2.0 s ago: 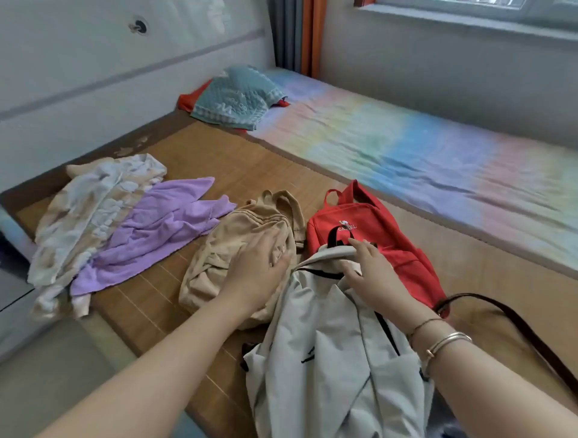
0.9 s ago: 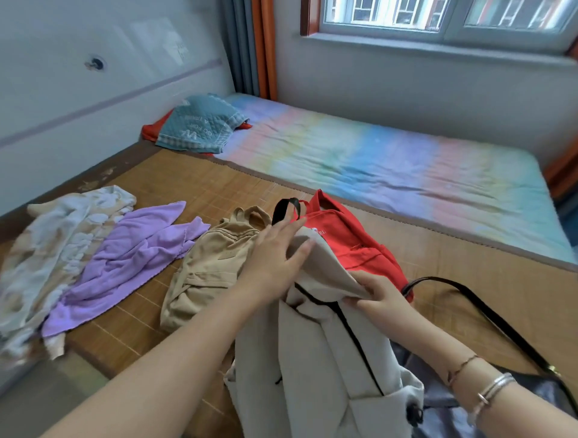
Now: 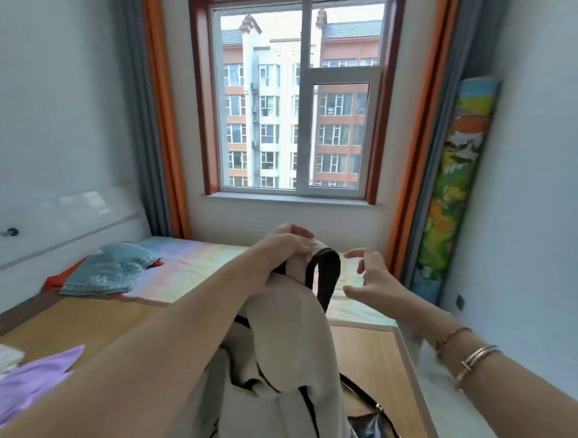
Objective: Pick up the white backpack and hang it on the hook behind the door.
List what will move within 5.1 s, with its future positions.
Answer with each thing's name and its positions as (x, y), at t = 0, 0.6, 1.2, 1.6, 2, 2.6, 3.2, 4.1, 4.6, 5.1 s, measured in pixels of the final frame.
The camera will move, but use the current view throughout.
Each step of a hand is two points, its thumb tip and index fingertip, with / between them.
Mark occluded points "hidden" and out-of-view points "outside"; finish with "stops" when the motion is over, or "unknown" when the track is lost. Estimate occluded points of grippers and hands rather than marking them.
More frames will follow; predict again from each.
white backpack: (275, 370) (434, 432) hidden hidden hidden hidden hidden hidden hidden hidden
left hand: (310, 248)/(314, 238) outside/(576, 325) unknown
right hand: (338, 286)/(340, 257) outside unknown

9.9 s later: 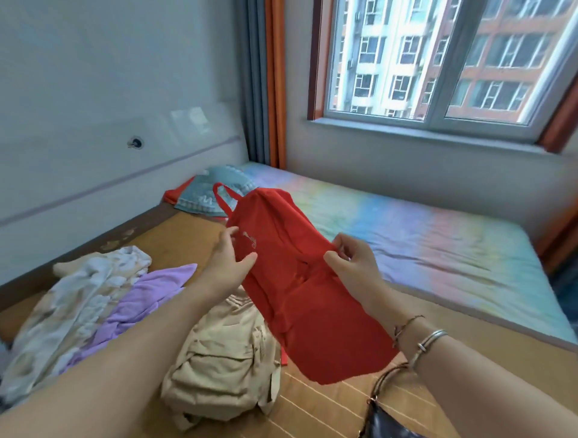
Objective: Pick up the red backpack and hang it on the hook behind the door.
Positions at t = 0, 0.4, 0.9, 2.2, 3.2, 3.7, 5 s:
red backpack: (309, 287) (305, 406) hidden hidden hidden hidden hidden
left hand: (255, 254)/(237, 226) (260, 196)/(242, 207) outside unknown
right hand: (331, 257)/(340, 262) (405, 316)/(420, 332) unknown

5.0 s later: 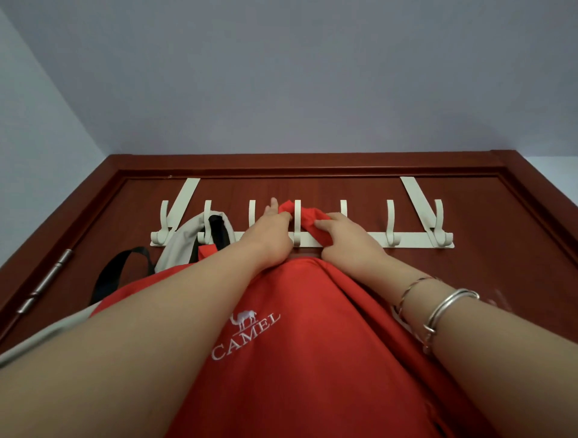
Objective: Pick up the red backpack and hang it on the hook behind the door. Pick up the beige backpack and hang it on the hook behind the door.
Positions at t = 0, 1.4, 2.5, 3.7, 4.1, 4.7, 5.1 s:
red backpack: (303, 361) outside stops

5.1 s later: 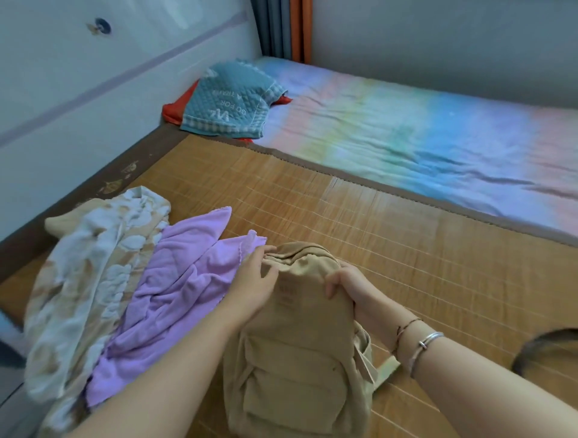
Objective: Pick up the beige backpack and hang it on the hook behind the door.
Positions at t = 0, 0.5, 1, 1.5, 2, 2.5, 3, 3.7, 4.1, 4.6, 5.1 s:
beige backpack: (296, 343) outside hidden hidden hidden hidden hidden hidden hidden hidden hidden
left hand: (274, 267)/(276, 248) (490, 319)/(501, 175) unknown

